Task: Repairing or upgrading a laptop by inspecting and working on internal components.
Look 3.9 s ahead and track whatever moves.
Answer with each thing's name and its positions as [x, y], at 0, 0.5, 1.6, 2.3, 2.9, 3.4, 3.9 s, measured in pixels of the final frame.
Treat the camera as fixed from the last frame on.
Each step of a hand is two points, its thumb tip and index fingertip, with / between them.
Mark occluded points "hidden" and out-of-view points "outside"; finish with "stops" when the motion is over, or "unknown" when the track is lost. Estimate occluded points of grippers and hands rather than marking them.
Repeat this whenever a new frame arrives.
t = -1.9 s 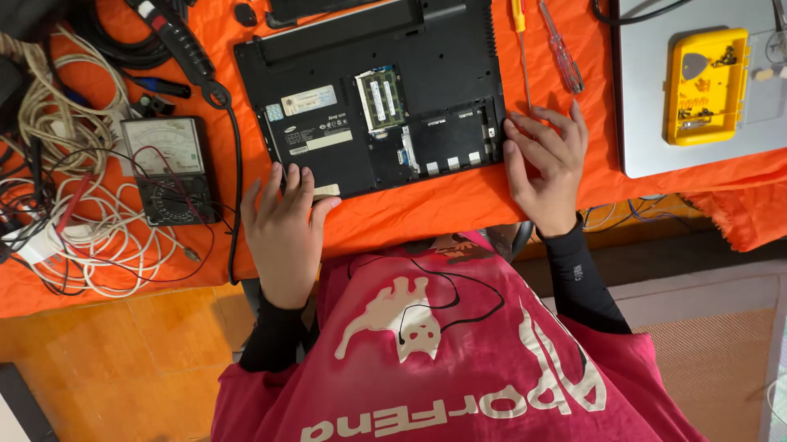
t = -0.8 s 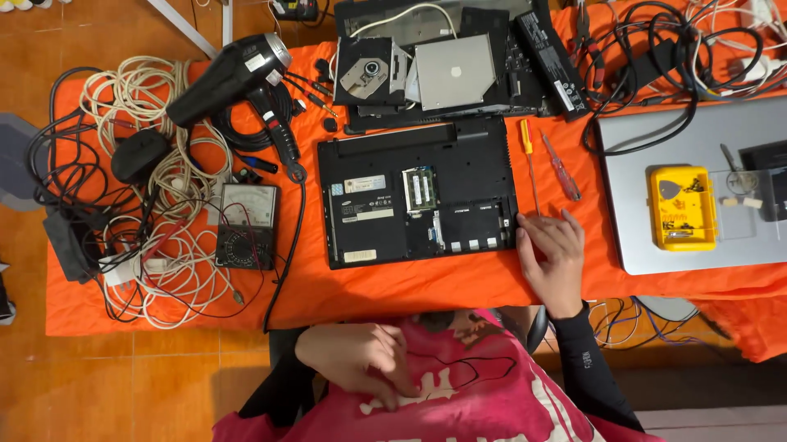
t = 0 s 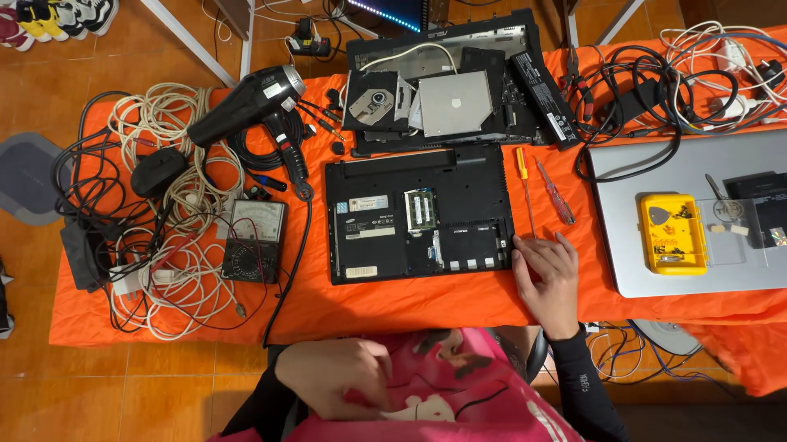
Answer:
left hand: [378, 422]/[389, 418] [377, 309]/[390, 285] [369, 234]/[349, 204] [368, 234]/[346, 204] [385, 290]/[374, 280] outside/[501, 431] [485, 425]/[494, 415]

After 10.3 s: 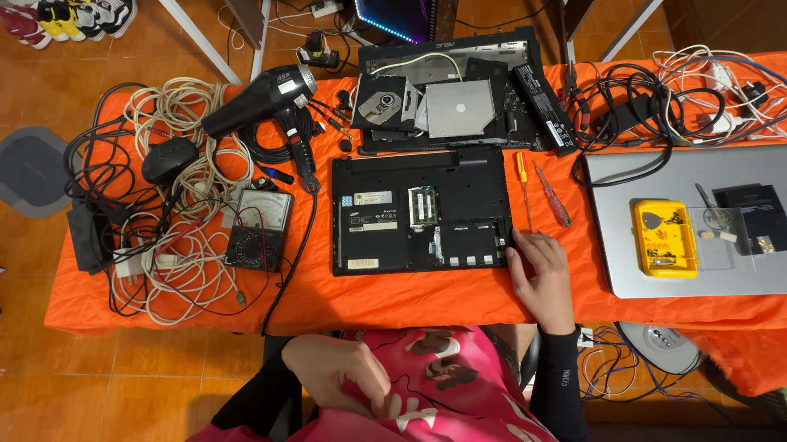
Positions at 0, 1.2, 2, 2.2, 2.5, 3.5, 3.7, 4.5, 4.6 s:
left hand: [366, 424]/[369, 419] [360, 412]/[369, 417] [406, 255]/[381, 217] [385, 246]/[373, 213] [369, 235]/[348, 206] stops

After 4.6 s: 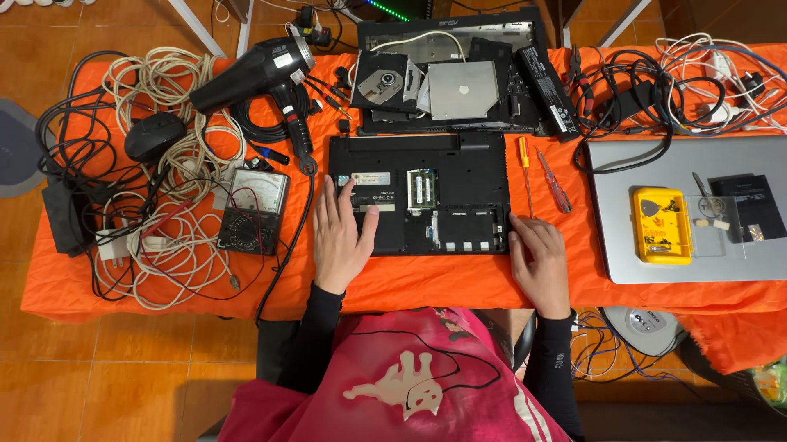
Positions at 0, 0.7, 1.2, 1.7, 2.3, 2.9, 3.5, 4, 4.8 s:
silver optical drive with Apple logo: [462, 90] [462, 90] [462, 90] [462, 90] [462, 90] [462, 90] [472, 68] [469, 67] [465, 77]
left hand: [374, 210]/[347, 181] [374, 209]/[347, 180] [365, 209]/[326, 179] [349, 207]/[328, 182] [351, 209]/[329, 182] [360, 188]/[341, 162] [364, 121]/[365, 99] [356, 123]/[365, 108] [353, 124]/[362, 108]
right hand: [512, 235]/[512, 214] [514, 231]/[513, 211] [514, 227]/[512, 209] [514, 229]/[511, 211] [508, 230]/[506, 215] [518, 162]/[533, 126] [483, 101]/[489, 90] [492, 91]/[507, 98] [495, 92]/[505, 95]

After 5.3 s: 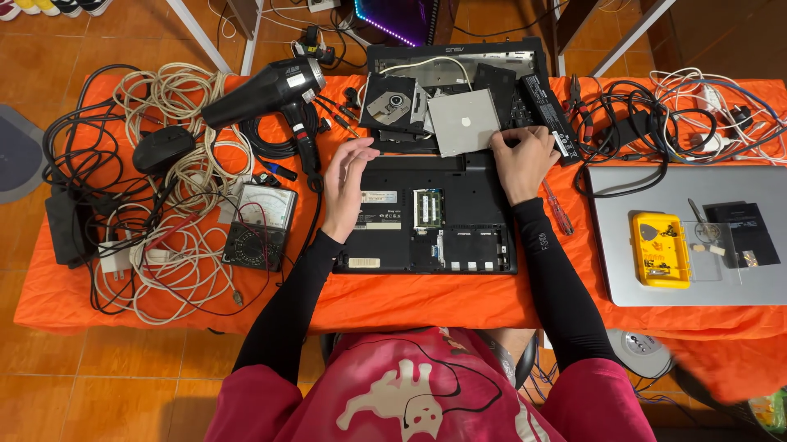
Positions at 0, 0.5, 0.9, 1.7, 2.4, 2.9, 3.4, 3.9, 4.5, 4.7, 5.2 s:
silver optical drive with Apple logo: [465, 120] [468, 122] [462, 128] [464, 122] [470, 121] [477, 122] [580, 109] [535, 106] [511, 109] [510, 111] [497, 117]
left hand: [361, 159]/[371, 145] [362, 156]/[372, 145] [363, 130]/[363, 117] [361, 143]/[361, 131] [366, 141]/[365, 129] [366, 140]/[365, 127] [365, 142]/[365, 131] [365, 141]/[365, 129] [363, 145]/[364, 134] stops
right hand: [495, 136]/[502, 138] [497, 131]/[509, 127] [488, 141]/[502, 129] [492, 138]/[503, 129] [496, 136]/[505, 128] [514, 130]/[529, 105] [615, 123]/[624, 108] [568, 125]/[574, 107] [543, 131]/[549, 114] [539, 136]/[543, 121] [526, 145]/[522, 131]

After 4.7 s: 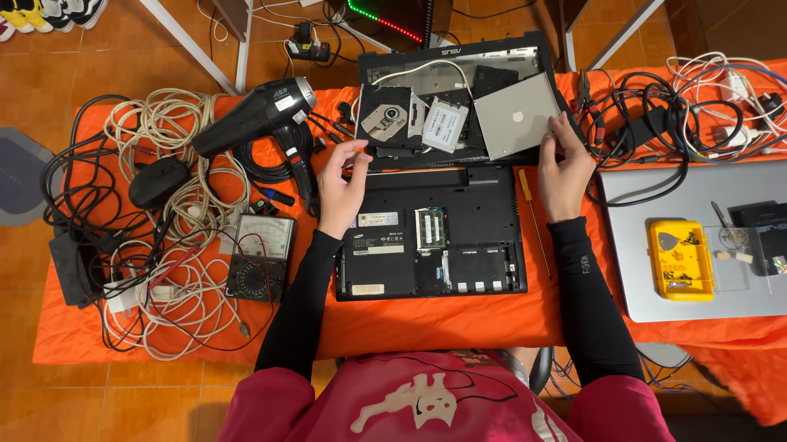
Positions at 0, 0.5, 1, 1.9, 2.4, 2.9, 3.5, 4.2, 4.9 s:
silver optical drive with Apple logo: [518, 117] [503, 126] [502, 121] [486, 117] stops
white-labelled 2.5-inch SSD: [444, 125] [444, 125] [444, 125] [444, 125] [434, 130] [427, 125] [384, 172] [368, 178] [381, 178]
left hand: [364, 156]/[364, 144] [365, 159]/[366, 148] [362, 161]/[364, 150] [362, 159]/[349, 135] [362, 161]/[349, 136] [357, 159]/[354, 141] [368, 170]/[389, 155] [362, 179]/[394, 149] [368, 186]/[397, 153]
right hand: [550, 134]/[554, 117] [536, 145]/[532, 129] [531, 146]/[527, 132] [473, 146]/[495, 95] [432, 159]/[443, 93] [435, 149]/[441, 85] [396, 210]/[371, 137] [389, 222]/[369, 131] [395, 225]/[376, 135]

